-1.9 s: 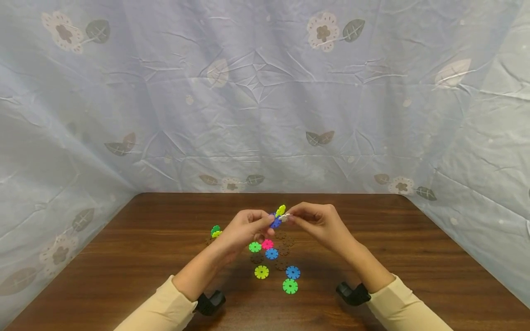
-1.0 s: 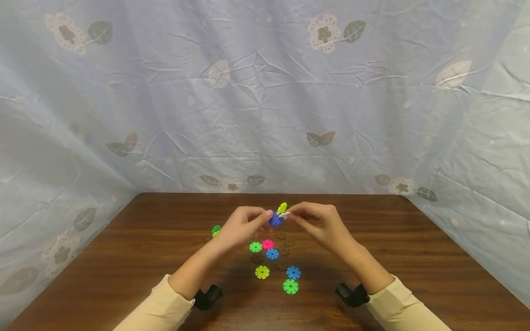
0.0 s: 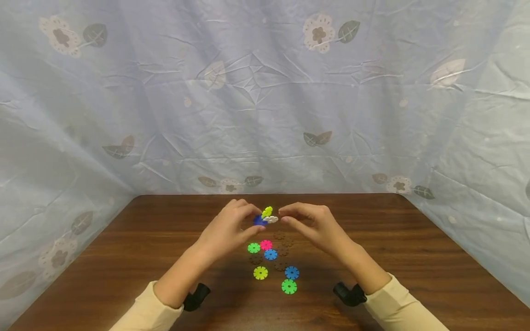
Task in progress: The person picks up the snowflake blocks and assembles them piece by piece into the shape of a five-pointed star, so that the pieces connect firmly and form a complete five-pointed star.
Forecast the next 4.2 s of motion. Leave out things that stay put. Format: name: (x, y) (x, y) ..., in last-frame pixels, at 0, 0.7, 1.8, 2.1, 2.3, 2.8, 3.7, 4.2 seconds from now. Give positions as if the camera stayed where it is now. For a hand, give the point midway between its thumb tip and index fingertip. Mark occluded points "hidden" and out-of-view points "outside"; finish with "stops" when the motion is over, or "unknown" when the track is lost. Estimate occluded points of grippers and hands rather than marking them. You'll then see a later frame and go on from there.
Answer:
blue, yellow and white snowflake block cluster: (266, 217) (238, 242) (238, 247) hidden hidden hidden hidden hidden
yellow snowflake block: (261, 273) (261, 273) (261, 273) (261, 273) (261, 273) (261, 271) (270, 226) (269, 224)
blue snowflake block: (291, 273) (291, 273) (291, 273) (291, 273) (291, 273) (291, 272) (284, 222) (284, 219)
left hand: (262, 223) (234, 247) (234, 250) (255, 260) (260, 272) (261, 273) (270, 229) (269, 227)
right hand: (281, 218) (283, 216) (286, 228) (289, 256) (291, 266) (290, 271) (287, 224) (286, 222)

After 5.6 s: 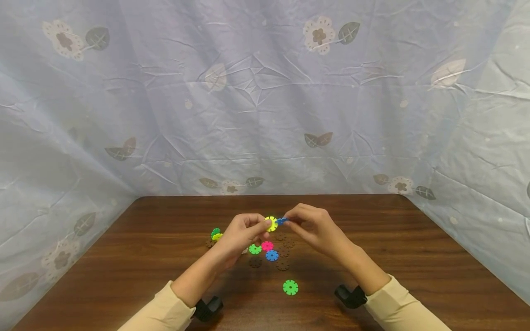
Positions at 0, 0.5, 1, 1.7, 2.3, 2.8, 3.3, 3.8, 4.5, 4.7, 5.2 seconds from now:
blue snowflake block: (282, 221) (280, 223) (283, 224) (279, 218) (281, 218) (279, 217) (274, 212) (275, 212) (275, 213) (275, 214) (276, 209)
brown snowflake block: (282, 266) (282, 266) (282, 266) (282, 266) (282, 266) (286, 257) (284, 221) (283, 219) (279, 219) (279, 220) (279, 216)
left hand: (270, 227) (271, 231) (273, 234) (269, 230) (270, 230) (268, 229) (268, 224) (269, 225) (269, 225) (270, 227) (263, 213)
right hand: (285, 224) (282, 225) (284, 224) (285, 251) (281, 265) (283, 255) (286, 220) stops

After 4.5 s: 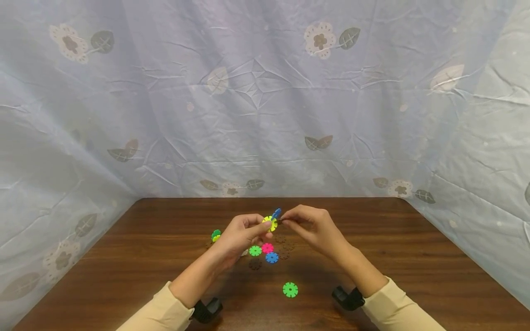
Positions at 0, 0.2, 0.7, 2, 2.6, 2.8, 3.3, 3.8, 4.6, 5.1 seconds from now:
yellow snowflake block: (269, 223) (270, 225) (270, 220) (226, 236) (215, 251) (216, 255) (215, 255) stops
blue snowflake block: (276, 214) (276, 216) (277, 210) (234, 225) (218, 242) stops
brown snowflake block: (280, 221) (279, 222) (280, 218) (238, 234) (222, 249) stops
green snowflake block: (290, 290) (290, 290) (290, 290) (290, 290) (290, 290) (290, 290) (290, 290) (290, 290) (287, 292) (264, 273)
left hand: (270, 227) (271, 228) (264, 214) (231, 234) (213, 254) (213, 256) (212, 256) (278, 281) (287, 293) (266, 273)
right hand: (283, 223) (281, 224) (283, 221) (283, 214) (282, 217) (283, 217) (287, 224) (291, 232) (287, 250) (283, 253)

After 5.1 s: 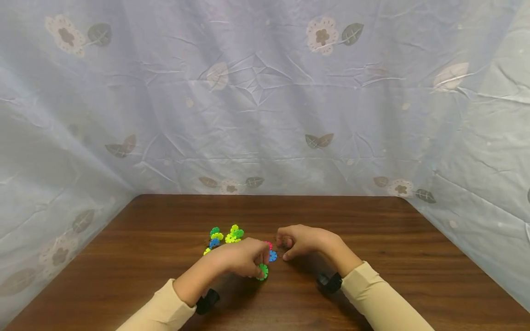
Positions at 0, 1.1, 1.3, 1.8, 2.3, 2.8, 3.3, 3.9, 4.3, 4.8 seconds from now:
green snowflake block: (263, 272) (262, 229) (261, 228) (263, 225) (262, 222) (263, 224) (263, 226) (257, 217) stops
brown snowflake block: (282, 253) (279, 227) (276, 221) (271, 220) (269, 217) (269, 218) (269, 218) (260, 207) stops
left hand: (265, 272) (261, 230) (260, 228) (261, 227) (261, 224) (262, 226) (262, 226) (254, 218) stops
right hand: (282, 252) (279, 228) (277, 222) (273, 221) (271, 220) (270, 219) (270, 218) (272, 239) (271, 254) (271, 258)

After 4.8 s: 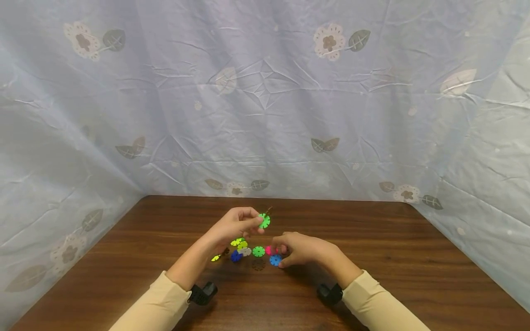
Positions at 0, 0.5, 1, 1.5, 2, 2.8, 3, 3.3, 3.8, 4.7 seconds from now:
blue snowflake block: (276, 260) (276, 261) (275, 261) (276, 262) (279, 260) (280, 218) (278, 218) (276, 218) (273, 218) (275, 214)
right hand: (276, 260) (275, 261) (274, 261) (275, 262) (279, 255) (281, 220) (279, 219) (277, 218) (276, 220) (277, 215)

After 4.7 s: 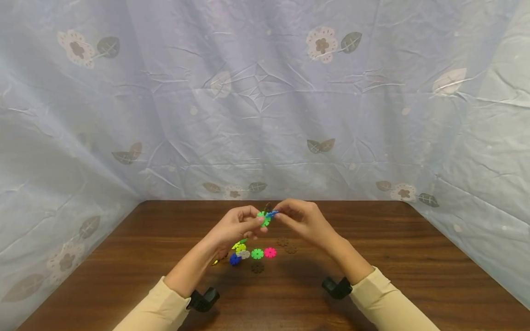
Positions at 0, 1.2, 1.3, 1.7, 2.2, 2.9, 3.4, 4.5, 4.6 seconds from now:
brown snowflake block: (291, 250) (290, 249) (290, 249) (290, 249) (287, 223) (280, 207) (278, 209) stops
right hand: (274, 216) (289, 248) (289, 250) (290, 249) (284, 222) (281, 204) stops

